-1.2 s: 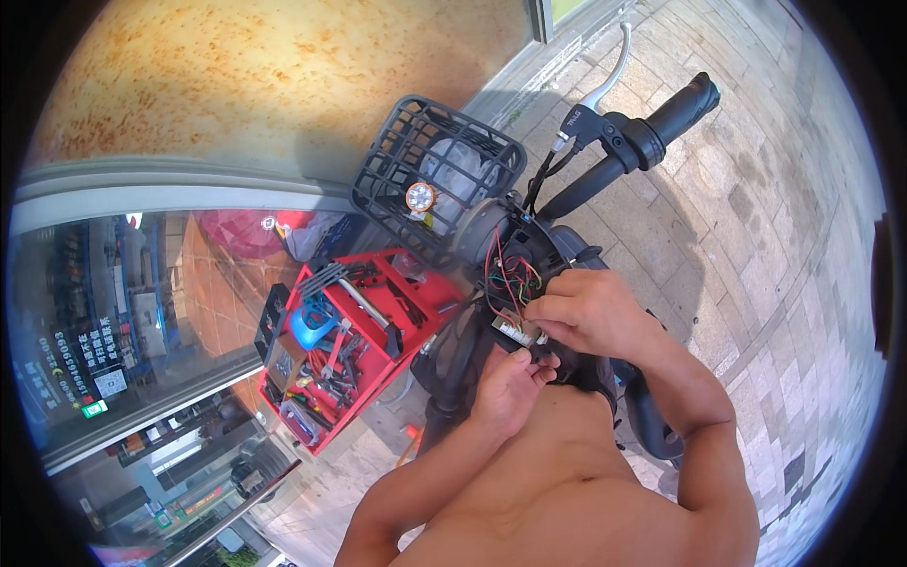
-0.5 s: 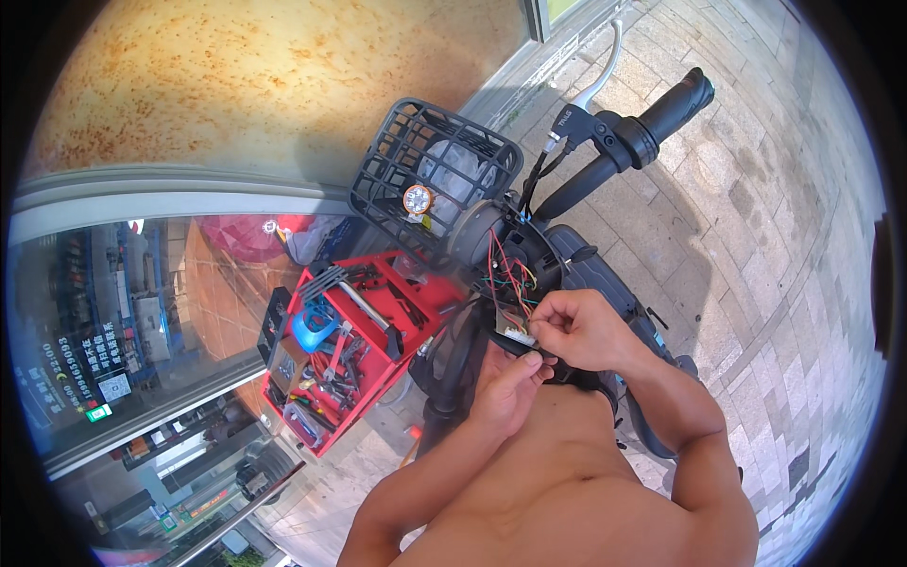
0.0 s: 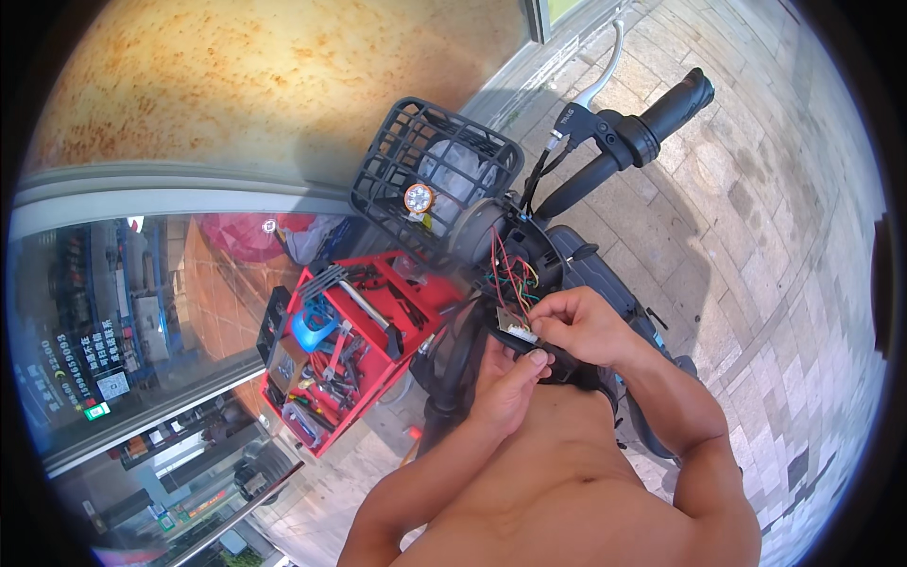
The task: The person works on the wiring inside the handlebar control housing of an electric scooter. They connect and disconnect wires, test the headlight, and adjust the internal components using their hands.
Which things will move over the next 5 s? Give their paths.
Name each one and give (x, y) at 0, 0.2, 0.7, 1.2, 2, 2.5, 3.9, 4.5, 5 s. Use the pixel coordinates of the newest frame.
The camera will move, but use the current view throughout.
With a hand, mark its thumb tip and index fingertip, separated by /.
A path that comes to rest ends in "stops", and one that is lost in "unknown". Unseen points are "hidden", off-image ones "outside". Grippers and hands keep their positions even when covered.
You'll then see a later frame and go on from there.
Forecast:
black display cover with circuit board: (516, 332) (515, 333) (519, 331) (518, 325) (519, 323) (521, 323) (515, 328) (503, 315) (488, 310)
colored wire bundle with white connector: (514, 285) (513, 286) (516, 282) (516, 280) (517, 279) (518, 278) (505, 281) (508, 303) (497, 296)
left hand: (540, 357)/(521, 318) (539, 356)/(520, 317) (539, 351)/(523, 318) (542, 352)/(520, 313) (541, 348)/(522, 315) (544, 349)/(523, 312) (494, 330)/(522, 322) (515, 365)/(462, 303) (498, 344)/(451, 269)
right hand: (533, 327)/(525, 331) (528, 325)/(523, 330) (533, 323)/(526, 318) (535, 335)/(537, 329) (537, 333)/(539, 325) (536, 327)/(538, 323) (548, 317)/(521, 308) (505, 297)/(504, 286) (503, 283)/(495, 280)

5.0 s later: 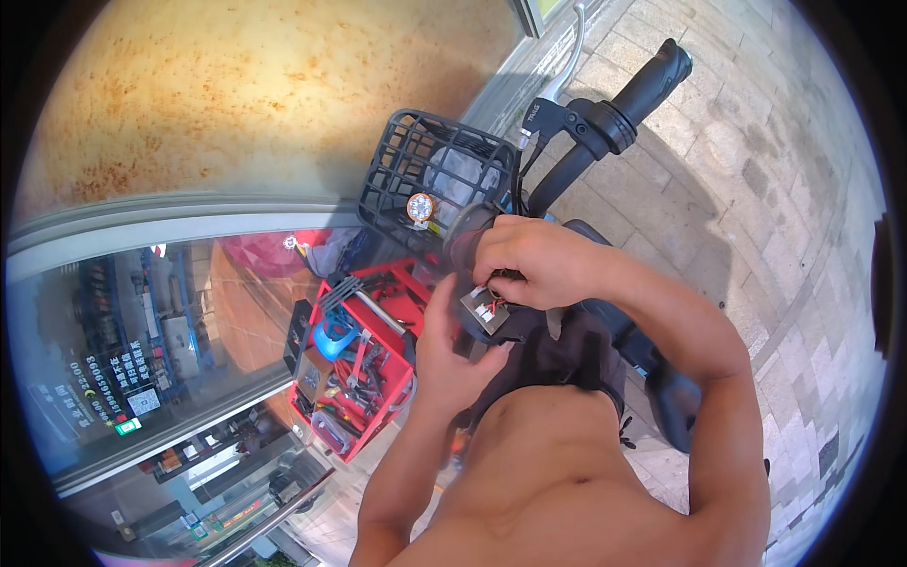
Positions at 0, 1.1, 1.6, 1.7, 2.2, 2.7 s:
black display cover with circuit board: (485, 312) (479, 317) (481, 317) (482, 316) (484, 318) (493, 338)
left hand: (500, 344)/(447, 274) (492, 349)/(442, 276) (501, 350)/(448, 277) (504, 350)/(451, 278) (508, 352)/(455, 280) (511, 354)/(466, 305)
right hand: (497, 284)/(488, 283) (494, 289)/(490, 285) (496, 291)/(487, 288) (499, 290)/(487, 288) (527, 293)/(519, 284) (527, 341)/(520, 332)

